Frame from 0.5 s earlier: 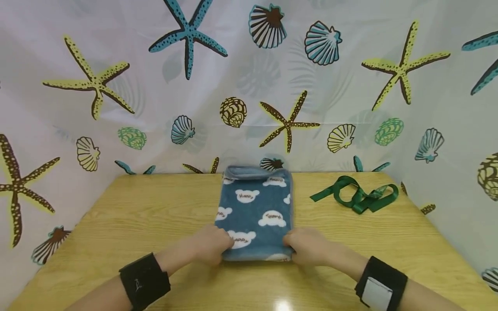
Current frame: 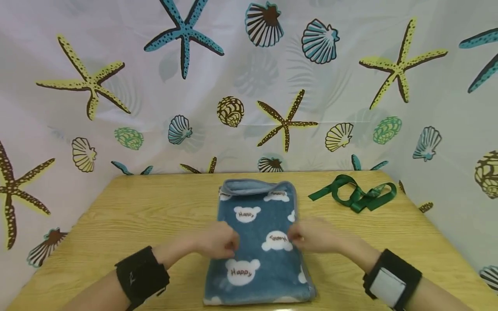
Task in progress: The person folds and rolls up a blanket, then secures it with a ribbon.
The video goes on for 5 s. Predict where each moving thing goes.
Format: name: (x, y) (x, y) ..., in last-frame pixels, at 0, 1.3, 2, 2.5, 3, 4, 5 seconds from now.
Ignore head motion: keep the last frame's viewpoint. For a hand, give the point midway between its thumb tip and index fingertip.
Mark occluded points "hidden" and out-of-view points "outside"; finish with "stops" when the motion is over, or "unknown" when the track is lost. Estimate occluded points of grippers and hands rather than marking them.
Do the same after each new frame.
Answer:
blue fleece blanket with white bears: (258, 239) (256, 235) (256, 233) (257, 224) (258, 224) (255, 230) (257, 222)
left hand: (235, 248) (239, 292) (224, 278) (227, 232) (234, 246) (231, 231) (237, 239)
right hand: (291, 239) (288, 273) (289, 272) (287, 236) (285, 244) (286, 237) (281, 238)

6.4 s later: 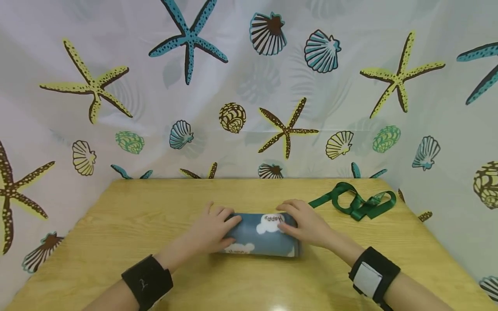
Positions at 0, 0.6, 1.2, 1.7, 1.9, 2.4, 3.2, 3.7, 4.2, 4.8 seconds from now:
blue fleece blanket with white bears: (259, 235) (258, 230) (252, 236) (259, 247) (258, 247) stops
green satin ribbon: (356, 203) (356, 203) (356, 203) (356, 203) (356, 203) (359, 203) (330, 204) (317, 206) (303, 204) (301, 205)
left hand: (241, 225) (241, 213) (249, 229) (251, 243) (247, 240) (239, 234) (225, 237) (196, 230) (208, 218) (199, 217)
right hand: (278, 214) (278, 221) (269, 246) (288, 242) (314, 209) (314, 206) (240, 166) (228, 181) (261, 218) (259, 220)

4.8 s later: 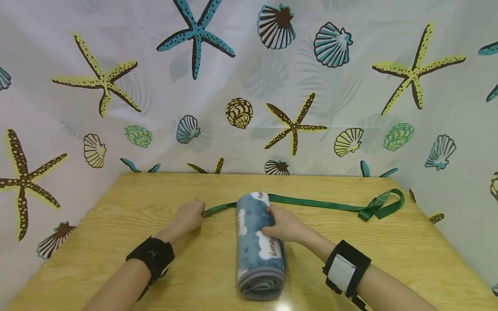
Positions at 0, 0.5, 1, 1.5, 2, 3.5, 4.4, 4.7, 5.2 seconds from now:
blue fleece blanket with white bears: (259, 244) (259, 244) (259, 244) (259, 246) (257, 247) (269, 211) (268, 214) (267, 222) (265, 249)
green satin ribbon: (307, 203) (293, 203) (287, 204) (286, 203) (286, 204) (249, 208) (311, 204) (309, 210) (308, 228)
left hand: (204, 212) (163, 204) (155, 209) (204, 208) (204, 211) (200, 214) (250, 209) (260, 221) (257, 247)
right hand: (264, 217) (266, 217) (271, 224) (270, 229) (267, 229) (288, 193) (280, 206) (280, 218) (278, 240)

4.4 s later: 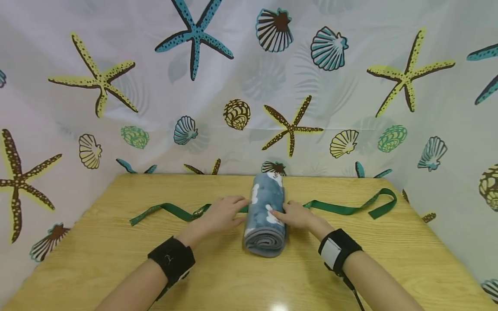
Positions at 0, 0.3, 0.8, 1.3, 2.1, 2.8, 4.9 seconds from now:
blue fleece blanket with white bears: (265, 214) (265, 222) (263, 249) stops
green satin ribbon: (308, 205) (306, 210) (305, 228) (291, 241) stops
left hand: (248, 209) (258, 222) (255, 247) (206, 211) (157, 222) (126, 214) (301, 188)
right hand: (277, 207) (277, 218) (276, 240) (317, 218) (342, 238) (371, 240) unknown

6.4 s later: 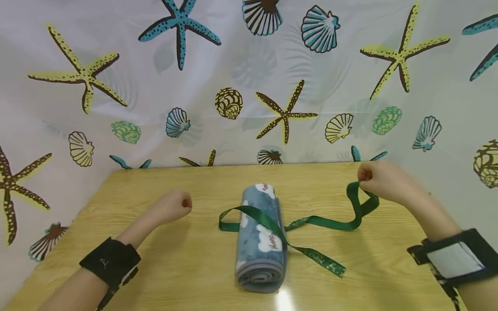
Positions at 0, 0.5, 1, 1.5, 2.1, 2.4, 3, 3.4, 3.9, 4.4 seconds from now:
green satin ribbon: (288, 227) (271, 221) (227, 225) (260, 213) (260, 213) (258, 213) (261, 207) (260, 210) (269, 205) (268, 200)
left hand: (196, 206) (181, 222) (180, 225) (221, 221) (207, 218) (201, 220) (182, 213) (197, 212) (260, 214) (249, 198)
right hand: (355, 180) (242, 158) (197, 196) (271, 212) (279, 235) (288, 224) (349, 187) (344, 192) (354, 185) (351, 174)

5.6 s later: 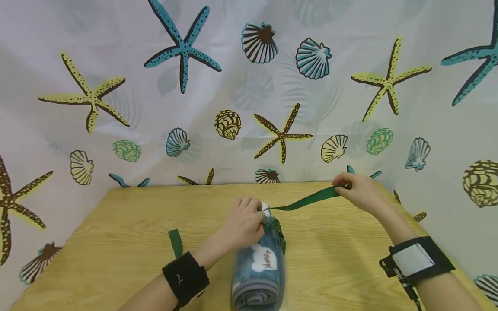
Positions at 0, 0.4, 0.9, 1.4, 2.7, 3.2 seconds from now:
green satin ribbon: (274, 220) (277, 223) (285, 214) (281, 218) (279, 225) (282, 239)
left hand: (259, 220) (271, 217) (281, 210) (279, 210) (274, 210) (271, 216)
right hand: (331, 186) (335, 194) (291, 193) (284, 195) (279, 220) (295, 220)

